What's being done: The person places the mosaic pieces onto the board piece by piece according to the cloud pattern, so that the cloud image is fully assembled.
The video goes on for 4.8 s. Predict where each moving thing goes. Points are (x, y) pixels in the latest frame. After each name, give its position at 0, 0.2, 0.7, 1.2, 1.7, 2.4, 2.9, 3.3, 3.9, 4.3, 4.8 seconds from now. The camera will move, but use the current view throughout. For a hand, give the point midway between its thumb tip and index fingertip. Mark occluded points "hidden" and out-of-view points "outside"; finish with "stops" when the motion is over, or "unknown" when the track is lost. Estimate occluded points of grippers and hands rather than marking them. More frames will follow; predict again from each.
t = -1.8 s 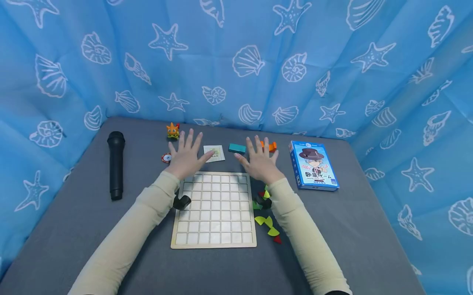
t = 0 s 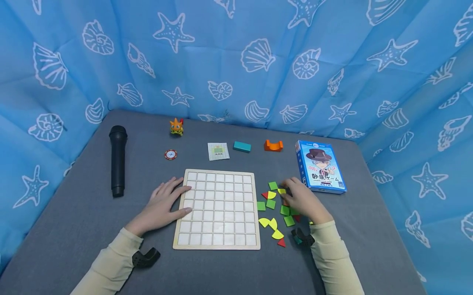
yellow quarter-circle tile: (282, 191) (282, 189) (282, 189) (282, 189) (260, 185) (217, 187) (210, 185) stops
right hand: (285, 191) (284, 191) (284, 190) (284, 190) (262, 187) (219, 189) (212, 189) (212, 187) (213, 188) (213, 189) (219, 184)

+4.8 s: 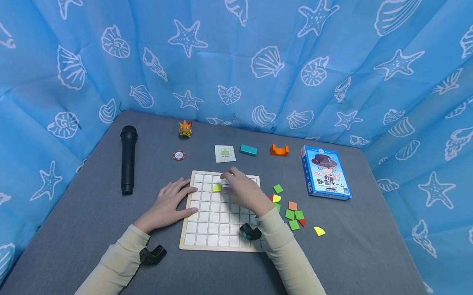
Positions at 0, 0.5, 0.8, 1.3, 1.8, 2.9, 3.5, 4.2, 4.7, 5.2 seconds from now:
orange square tile: (293, 206) (293, 206) (293, 206) (290, 203) (287, 200) (278, 191) (250, 189) (229, 188) stops
right hand: (226, 185) (267, 183) (284, 184) (292, 202) (289, 200) (280, 194) (253, 191) (232, 190) stops

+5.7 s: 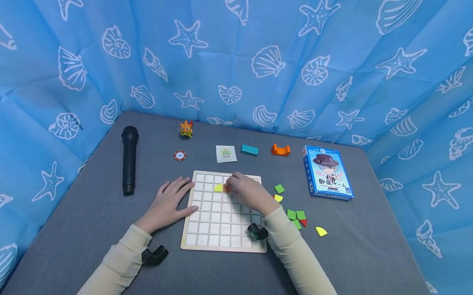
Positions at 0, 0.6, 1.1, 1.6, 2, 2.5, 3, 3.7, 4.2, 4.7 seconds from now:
right hand: (233, 191) (275, 188) (286, 196) (279, 198) (282, 199) (285, 199) (283, 199) (288, 200) (284, 199) (291, 201)

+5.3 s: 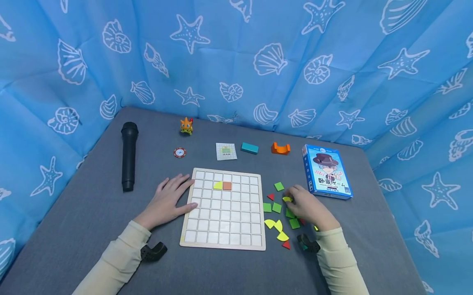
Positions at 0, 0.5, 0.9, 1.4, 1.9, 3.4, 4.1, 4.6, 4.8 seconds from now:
yellow quarter-circle tile: (287, 199) (270, 189) (250, 186) (237, 186) stops
right hand: (289, 200) (273, 191) (253, 187) (241, 187) (240, 188) (240, 189) (286, 190) (280, 199) (275, 214)

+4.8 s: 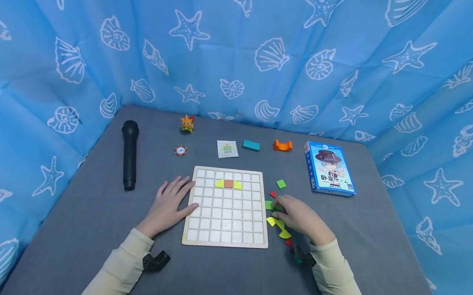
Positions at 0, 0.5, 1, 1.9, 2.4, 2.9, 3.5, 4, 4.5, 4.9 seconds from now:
yellow quarter-circle tile: (271, 220) (272, 216) (265, 204) (248, 195) stops
right hand: (277, 212) (275, 219) (268, 207) (250, 197) (248, 195) (251, 195) (284, 213) (284, 224) (278, 222) (275, 221)

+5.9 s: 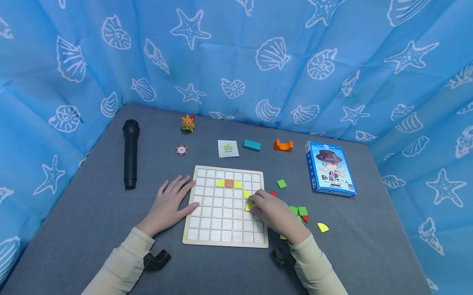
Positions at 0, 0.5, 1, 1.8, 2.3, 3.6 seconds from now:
yellow quarter-circle tile: (283, 237) (283, 237) (283, 237) (283, 234) (277, 229) (216, 189)
right hand: (253, 208) (254, 203) (270, 206) (283, 235) (280, 229) (219, 192)

